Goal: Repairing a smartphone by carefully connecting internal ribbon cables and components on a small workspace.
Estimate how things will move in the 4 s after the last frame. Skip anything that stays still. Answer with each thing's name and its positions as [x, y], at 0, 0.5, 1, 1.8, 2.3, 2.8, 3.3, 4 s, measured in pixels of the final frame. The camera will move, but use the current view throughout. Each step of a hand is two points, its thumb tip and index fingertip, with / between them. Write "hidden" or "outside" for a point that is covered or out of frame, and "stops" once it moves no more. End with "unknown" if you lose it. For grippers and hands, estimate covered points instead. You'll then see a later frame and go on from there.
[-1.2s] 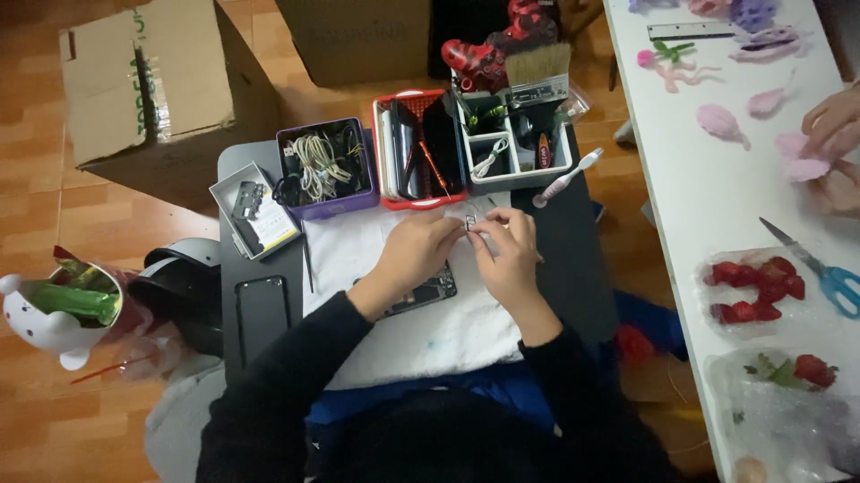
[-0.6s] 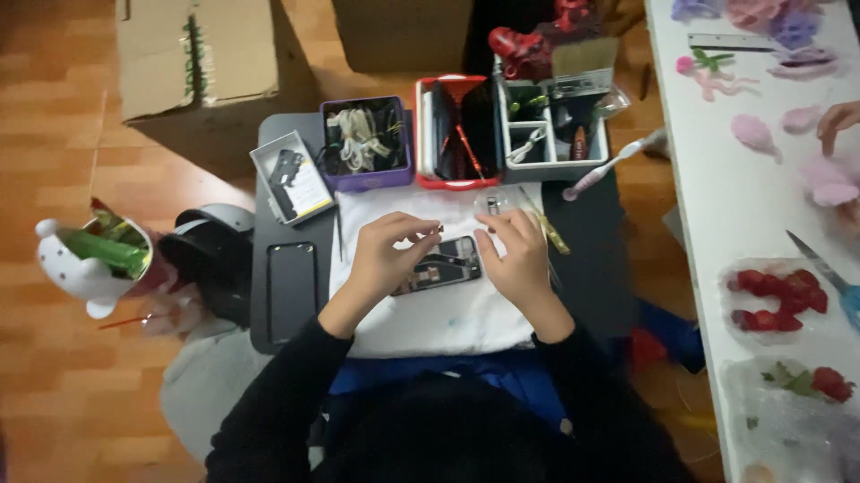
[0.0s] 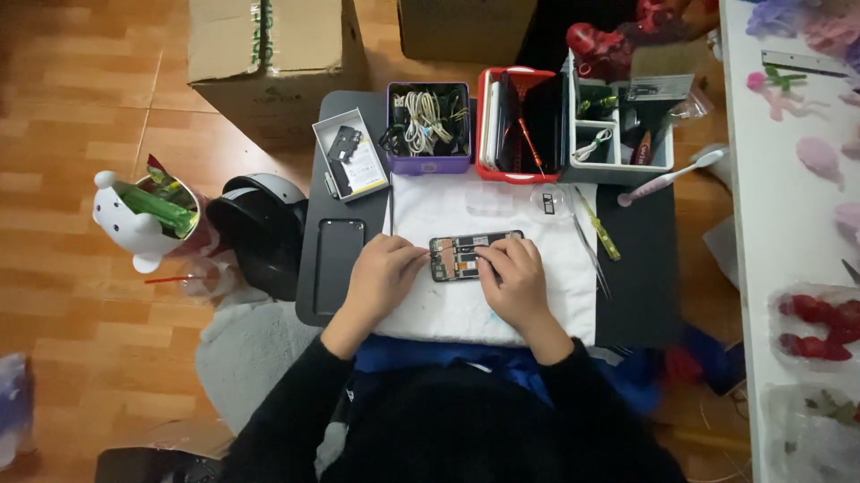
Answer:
left hand: [423, 255]/[425, 253] [428, 254]/[425, 259] [429, 254]/[427, 261] [425, 258]/[432, 251] [425, 262]/[433, 257] [425, 263]/[428, 258] [428, 264]/[428, 258] [434, 277]/[433, 273]
right hand: [480, 255]/[475, 251] [482, 253]/[475, 249] [482, 254]/[475, 252] [456, 265]/[446, 253] [450, 265]/[440, 249] [452, 270]/[439, 261] [470, 256]/[454, 248] [461, 273]/[449, 268]

